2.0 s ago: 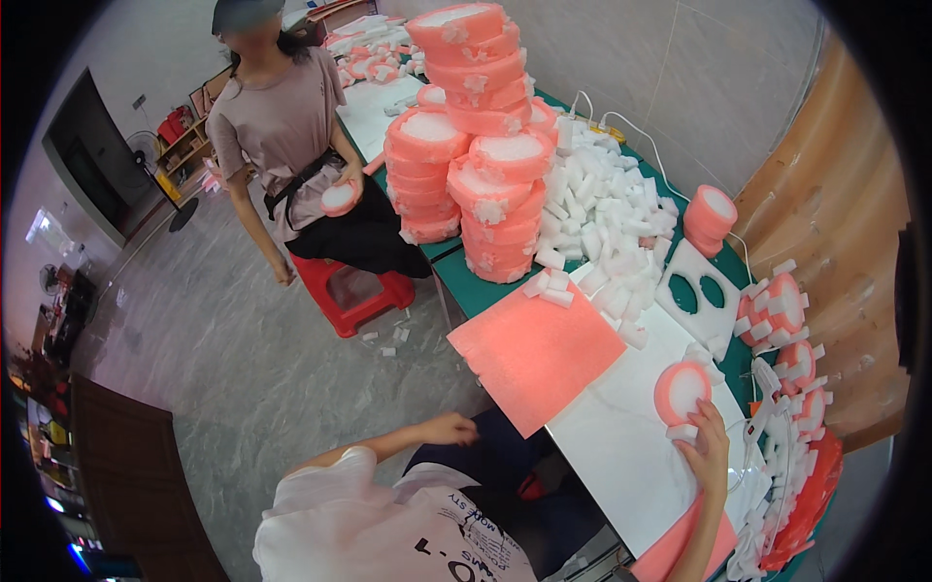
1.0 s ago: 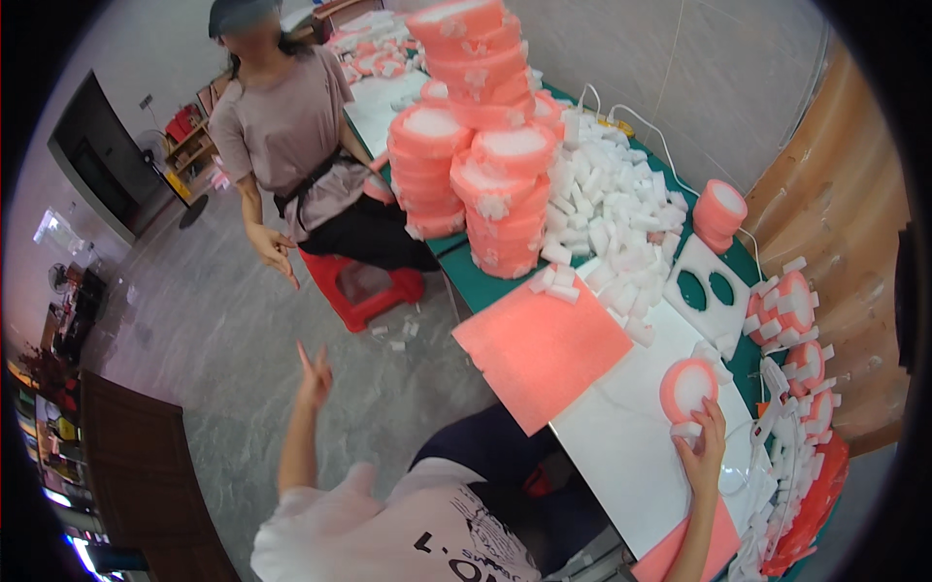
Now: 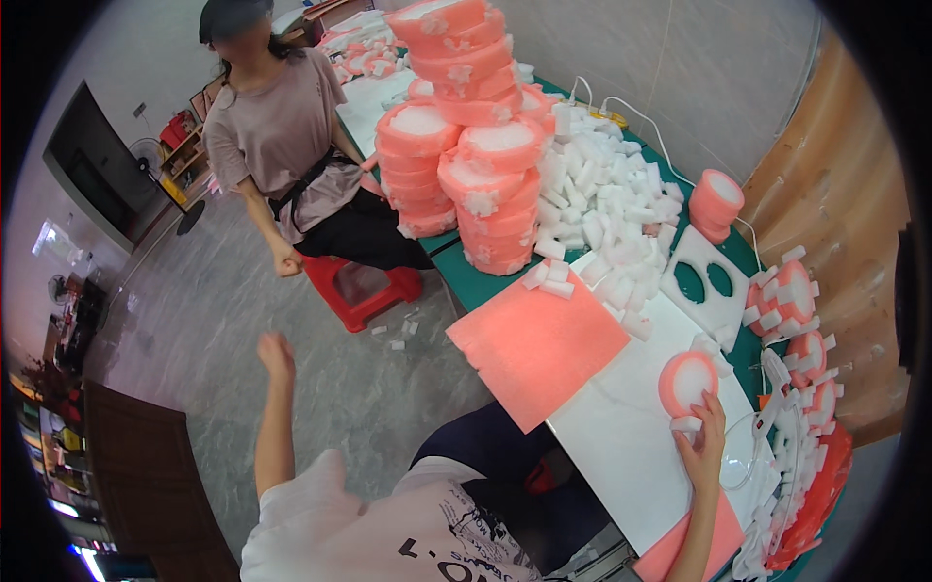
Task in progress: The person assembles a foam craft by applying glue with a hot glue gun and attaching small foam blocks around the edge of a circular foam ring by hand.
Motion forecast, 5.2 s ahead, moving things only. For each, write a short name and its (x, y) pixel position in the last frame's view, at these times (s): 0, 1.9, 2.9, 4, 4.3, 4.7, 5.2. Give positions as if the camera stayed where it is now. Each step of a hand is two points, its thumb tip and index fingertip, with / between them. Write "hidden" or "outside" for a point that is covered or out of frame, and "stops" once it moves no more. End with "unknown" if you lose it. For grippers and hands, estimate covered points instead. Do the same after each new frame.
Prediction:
left hand: (283, 343)/(280, 355) (307, 337)/(273, 312) (369, 493)/(364, 484) (310, 371)/(292, 298) (258, 338)/(190, 238) (502, 435)/(567, 396) (693, 362)/(714, 333)
right hand: (678, 436)/(690, 409) (684, 438)/(693, 410) (681, 433)/(689, 406) (651, 446)/(676, 302) (603, 358)/(576, 221) (693, 433)/(734, 337) (667, 437)/(683, 408)

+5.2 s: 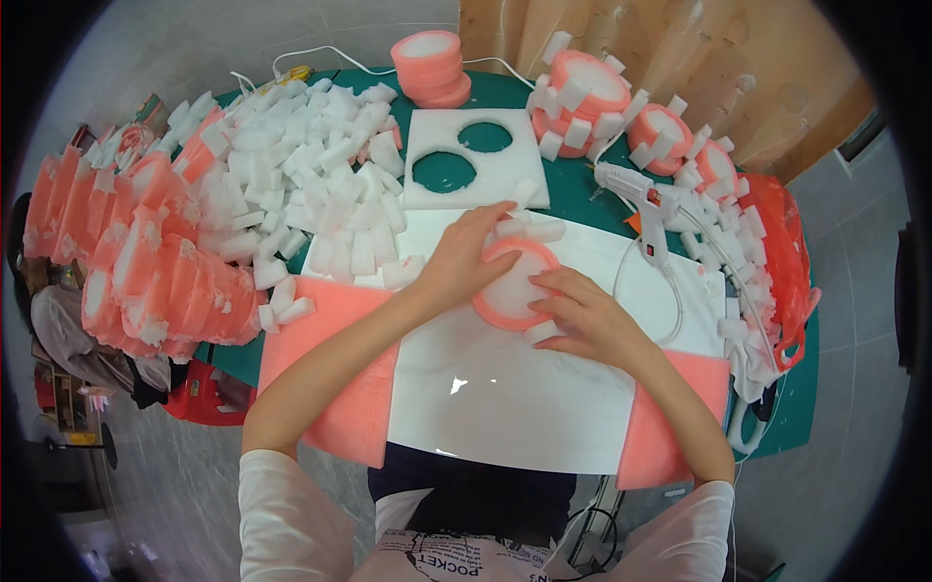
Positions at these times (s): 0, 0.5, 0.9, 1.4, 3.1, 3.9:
pink foam ring with white center and attached blocks: (517, 284) (522, 286) (537, 281) (538, 278) (511, 290) (500, 280)
left hand: (512, 253)/(514, 204) (517, 252)/(520, 226) (530, 250)/(529, 226) (530, 245)/(529, 222) (522, 261)/(520, 233) (513, 252)/(509, 230)
right hand: (545, 348)/(538, 310) (547, 342)/(542, 312) (550, 337)/(553, 307) (549, 338)/(556, 308) (524, 354)/(527, 322) (515, 351)/(516, 319)

